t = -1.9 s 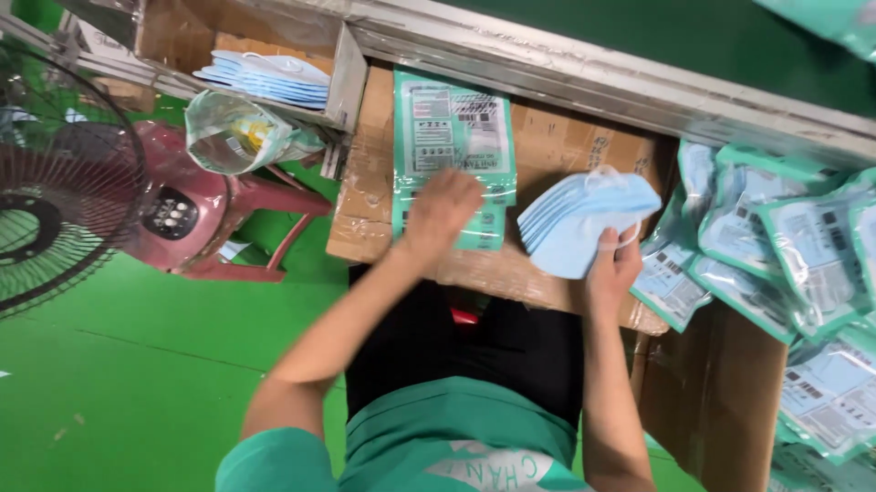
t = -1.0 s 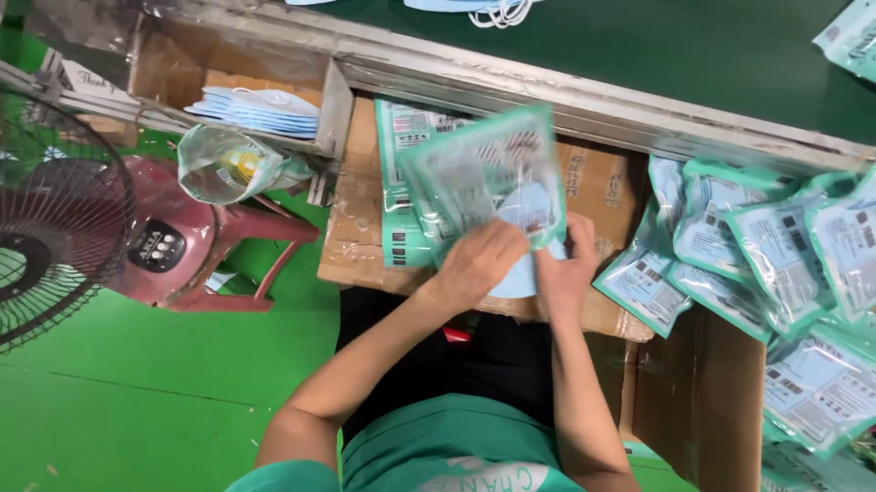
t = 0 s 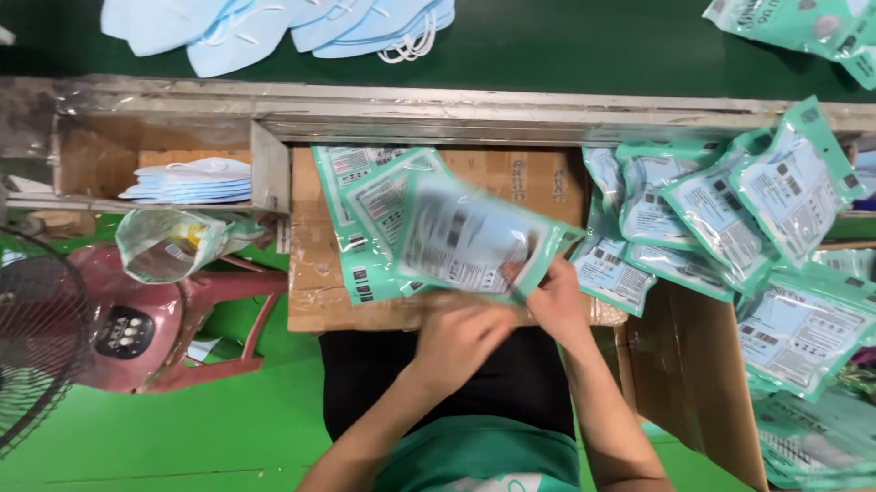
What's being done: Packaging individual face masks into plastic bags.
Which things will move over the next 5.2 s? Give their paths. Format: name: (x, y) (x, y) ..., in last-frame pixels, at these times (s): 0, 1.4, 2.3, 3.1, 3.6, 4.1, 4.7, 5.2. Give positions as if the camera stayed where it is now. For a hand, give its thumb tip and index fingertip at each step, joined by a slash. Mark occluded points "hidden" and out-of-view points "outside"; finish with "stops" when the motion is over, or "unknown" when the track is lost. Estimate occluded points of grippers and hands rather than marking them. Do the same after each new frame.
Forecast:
green plastic mask bag: (482, 239) (625, 26) (625, 26) (625, 26) hidden hidden hidden hidden
stack of blue face masks: (383, 25) (377, 17) (524, 274) (475, 259) (501, 267) (497, 234) (490, 256) (516, 299)
green plastic mask bag: (387, 202) (387, 202) (387, 202) (411, 210) (475, 207) (461, 197) (504, 255) (533, 284)
left hand: (506, 316)/(505, 303) (394, 50)/outside (513, 297)/(491, 225) (449, 257)/(453, 237) (487, 276)/(486, 269) (469, 255)/(460, 243) (502, 294)/(510, 262) (469, 271)/(469, 262)
right hand: (507, 271)/(508, 261) (571, 139)/(605, 99) (505, 291)/(550, 227) (492, 248)/(493, 230) (509, 251)/(521, 240) (517, 256)/(514, 242) (536, 271)/(553, 255) (570, 262)/(580, 247)

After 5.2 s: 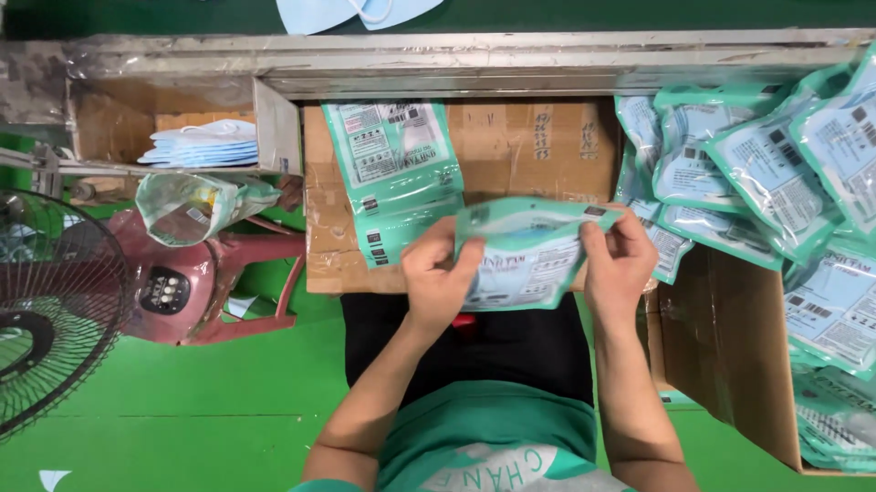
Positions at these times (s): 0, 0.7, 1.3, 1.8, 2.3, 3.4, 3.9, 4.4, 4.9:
stack of blue face masks: (524, 267) (506, 269) hidden hidden hidden hidden hidden hidden hidden
green plastic mask bag: (527, 254) (502, 268) (655, 21) (655, 21) (655, 21) (655, 21) hidden hidden hidden
stack of blue face masks: (359, 14) (359, 14) outside (518, 233) (523, 219) (441, 207) (488, 224) (478, 196) (485, 250)
green plastic mask bag: (393, 153) (393, 153) (393, 153) (393, 153) (393, 153) (366, 157) (469, 146) (436, 171) (484, 249)
left hand: (475, 237)/(475, 228) (494, 244)/(489, 237) (394, 10)/outside (508, 265)/(471, 183) (515, 268)/(487, 181) (401, 199)/(407, 179) (437, 240)/(409, 220) (463, 232)/(451, 216) (514, 252)/(514, 225)
right hand: (589, 225)/(600, 208) (536, 237)/(540, 226) (559, 148)/(589, 91) (522, 253)/(555, 185) (515, 258)/(570, 173) (460, 188)/(460, 174) (496, 214)/(505, 207) (499, 240)/(493, 229) (530, 256)/(544, 232)

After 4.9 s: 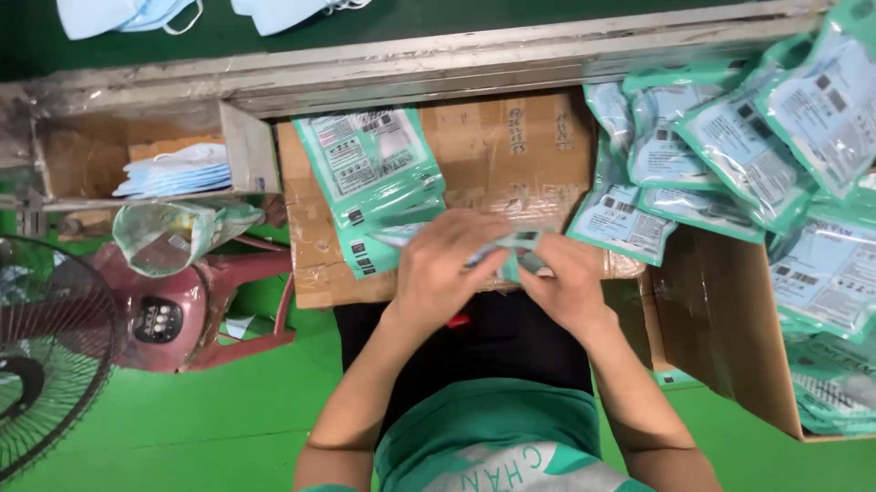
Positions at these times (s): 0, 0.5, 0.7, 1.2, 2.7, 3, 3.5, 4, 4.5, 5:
stack of blue face masks: (472, 246) (539, 276) (537, 275) outside outside hidden hidden hidden hidden hidden
green plastic mask bag: (472, 246) (541, 272) (542, 263) outside stops
bunch of filled mask packs: (825, 273) (825, 273) (825, 273) (817, 304) (777, 4) outside stops
pile of filled mask packs: (732, 144) (732, 144) (732, 144) (732, 144) (732, 144) (732, 144) (777, 134) (831, 117) (873, 179) outside
left hand: (500, 246)/(497, 220) (493, 240)/(491, 231) (514, 245)/(514, 239) (538, 87)/(517, 38) (576, 222)/(587, 204) (625, 156)/(619, 127) (732, 130)/(666, 81) (765, 181)/(731, 113) (804, 256)/(805, 164) outside
right hand: (521, 249)/(533, 225) (597, 232)/(601, 230) (568, 243)/(576, 237) (860, 301)/outside outside outside (818, 168)/(818, 172) (823, 151)/(850, 145) (823, 220)/(822, 210) outside

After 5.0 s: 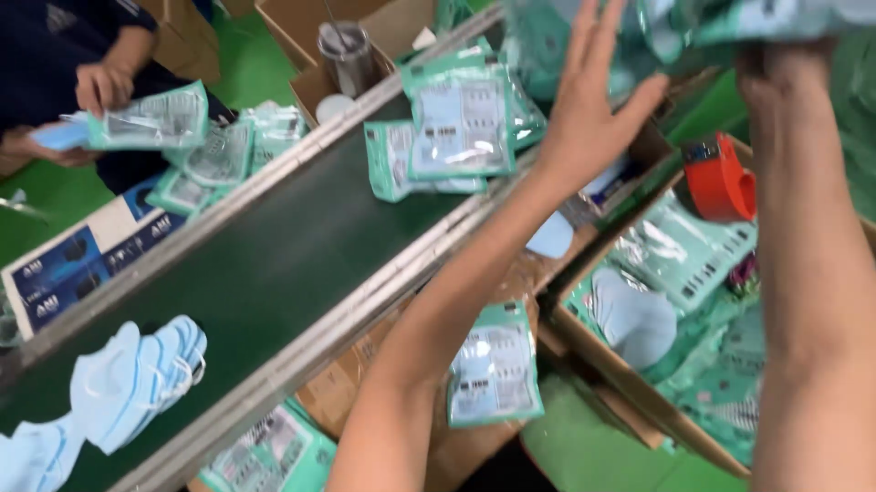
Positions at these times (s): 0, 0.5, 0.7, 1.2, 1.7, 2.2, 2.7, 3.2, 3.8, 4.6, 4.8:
single filled mask pack: (493, 364) (493, 364) (493, 364) (444, 352) (491, 214) hidden hidden hidden hidden hidden hidden
stack of blue face masks: (137, 380) (137, 380) (137, 380) (137, 380) (121, 357) (296, 407) (358, 398) (358, 385) outside (271, 480) (291, 469)
green plastic mask bag: (267, 451) (267, 451) (267, 451) (267, 451) (267, 451) (267, 451) (267, 451) (267, 451) (244, 444) (233, 454) (260, 406)
left hand: (659, 79)/outside (437, 356)/(438, 326) (397, 374)/(389, 350) (272, 367)/(234, 350) (190, 318)/(176, 307) (373, 388)/(375, 355) (444, 381)/(365, 349) (421, 372)/(378, 348) (319, 418)/(309, 410) (358, 436)/(345, 441) (324, 439)/(300, 424)
right hand: outside (706, 2)/outside (503, 219)/(494, 204) (510, 308)/(482, 261) (554, 193)/(565, 177) (417, 356)/(391, 313) (434, 376)/(436, 294) (436, 347)/(428, 314) (342, 402)/(337, 387) (367, 396)/(367, 381) (382, 392)/(377, 372)

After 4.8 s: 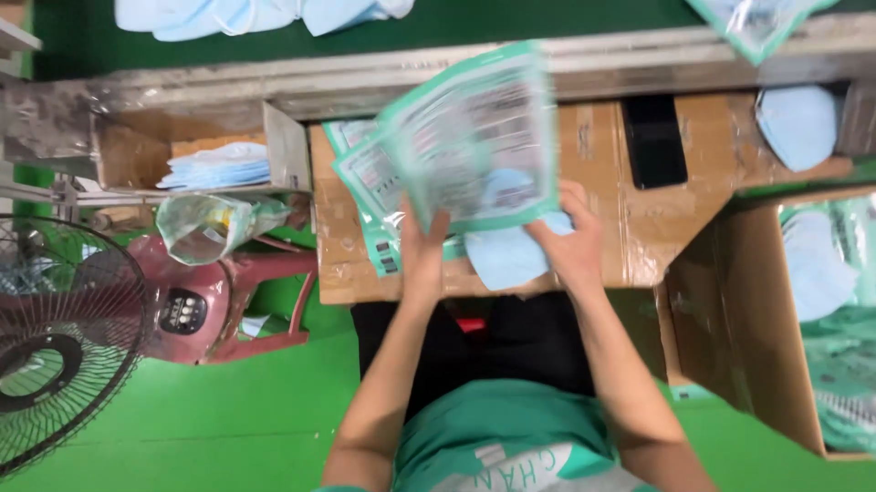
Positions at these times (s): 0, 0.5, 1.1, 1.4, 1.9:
stack of blue face masks: (513, 232) (532, 179) (565, 225) (548, 257) (552, 284)
green plastic mask bag: (472, 139) (476, 131) (542, 225) (523, 248) (531, 274)
left hand: (446, 211)/(427, 179) (501, 205)/(499, 198) (529, 245)/(529, 210) (472, 233)/(473, 220) (504, 245)/(504, 238)
right hand: (527, 214)/(536, 193) (542, 225)/(528, 212) (559, 250)/(570, 223) (592, 229)/(603, 215) (565, 244)/(566, 238)

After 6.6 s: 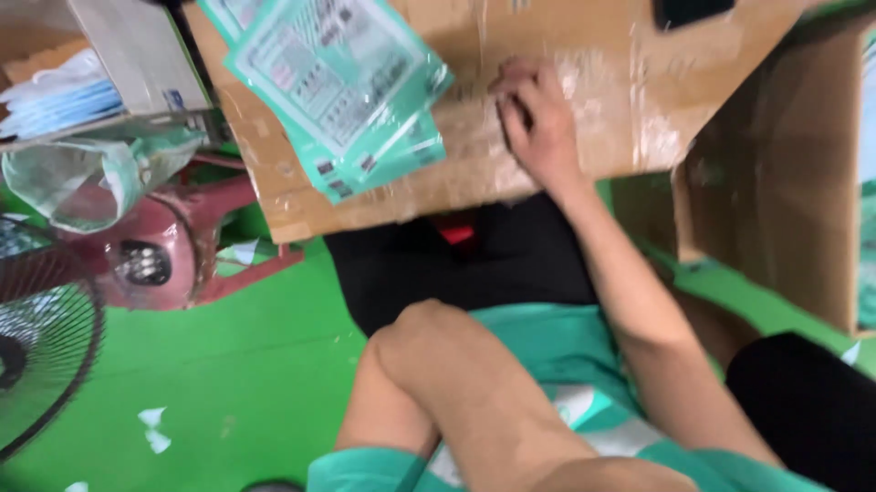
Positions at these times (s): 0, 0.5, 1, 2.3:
stack of blue face masks: hidden hidden outside (590, 36)
right hand: (506, 98)/(502, 88) (502, 86)/(496, 77) (520, 75)/(512, 63) (604, 59)/(610, 10)

